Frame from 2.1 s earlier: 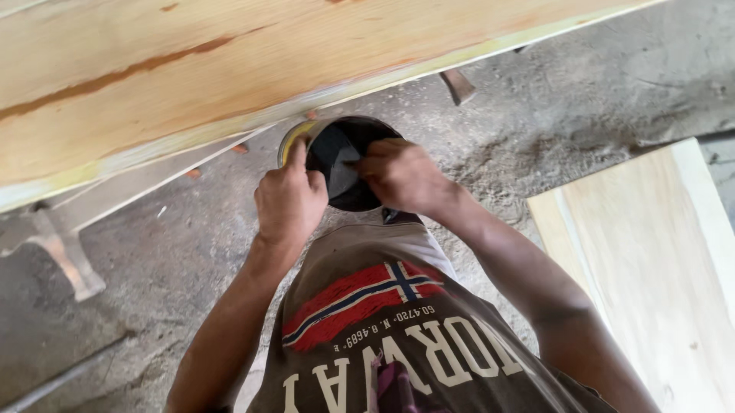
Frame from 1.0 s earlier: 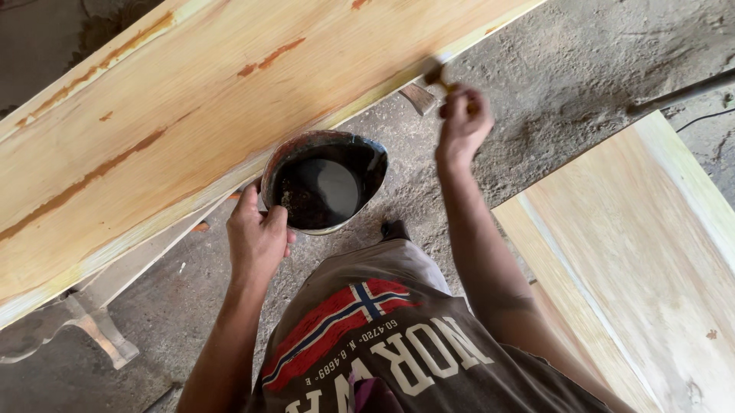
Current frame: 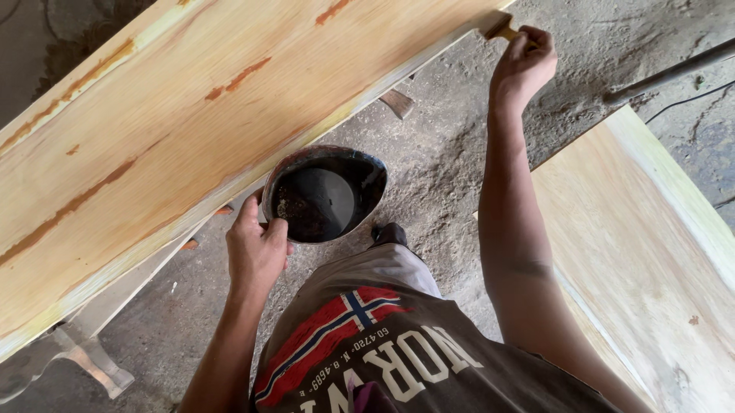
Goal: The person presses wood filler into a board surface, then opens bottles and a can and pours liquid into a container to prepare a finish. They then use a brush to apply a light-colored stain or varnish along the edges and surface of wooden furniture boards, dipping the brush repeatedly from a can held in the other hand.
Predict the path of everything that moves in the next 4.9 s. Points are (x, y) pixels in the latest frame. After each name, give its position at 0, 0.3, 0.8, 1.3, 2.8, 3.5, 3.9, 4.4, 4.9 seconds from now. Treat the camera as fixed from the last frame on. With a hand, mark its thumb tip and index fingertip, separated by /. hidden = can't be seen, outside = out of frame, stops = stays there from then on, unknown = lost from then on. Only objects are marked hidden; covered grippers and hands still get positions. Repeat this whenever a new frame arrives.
yellow-labeled metal can: (324, 194) (332, 190) (346, 186) (355, 185) (268, 235) (210, 302) (201, 313) (201, 323) (195, 321)
yellow-handled paintbrush: (508, 33) (472, 52) (481, 37) outside (383, 99) (356, 124) (273, 175) (210, 212) (192, 231)
left hand: (277, 222)/(270, 188) (286, 217)/(281, 183) (298, 211)/(293, 174) (308, 204)/(301, 170) (232, 272)/(224, 247) (182, 344)/(171, 321) (170, 355)/(148, 337) (178, 361)/(155, 344) (176, 361)/(153, 343)
right hand: (526, 28)/(512, 27) (498, 41)/(486, 43) (500, 28)/(489, 38) outside (394, 111)/(390, 107) (370, 129)/(365, 131) (278, 174)/(281, 177) (216, 205)/(222, 208) (202, 226)/(207, 229)

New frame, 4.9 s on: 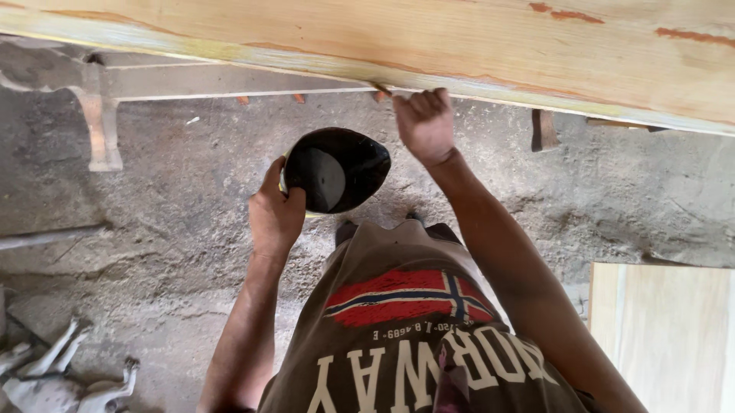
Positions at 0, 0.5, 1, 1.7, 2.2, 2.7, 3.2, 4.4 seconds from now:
yellow-labeled metal can: (333, 171) (332, 161) (330, 157) (292, 141) (275, 18) outside outside outside
yellow-handled paintbrush: (392, 95) (554, 118) (509, 117) (451, 66) (392, 15) outside outside outside
left hand: (292, 191)/(280, 158) (285, 177)/(277, 141) (292, 170)/(283, 132) (289, 161)/(267, 115) (218, 41)/outside outside outside outside
right hand: (406, 99)/(404, 106) (565, 127)/(559, 140) (527, 128)/(518, 127) (346, 164)/(349, 163) (414, 13)/(416, 8) outside outside outside

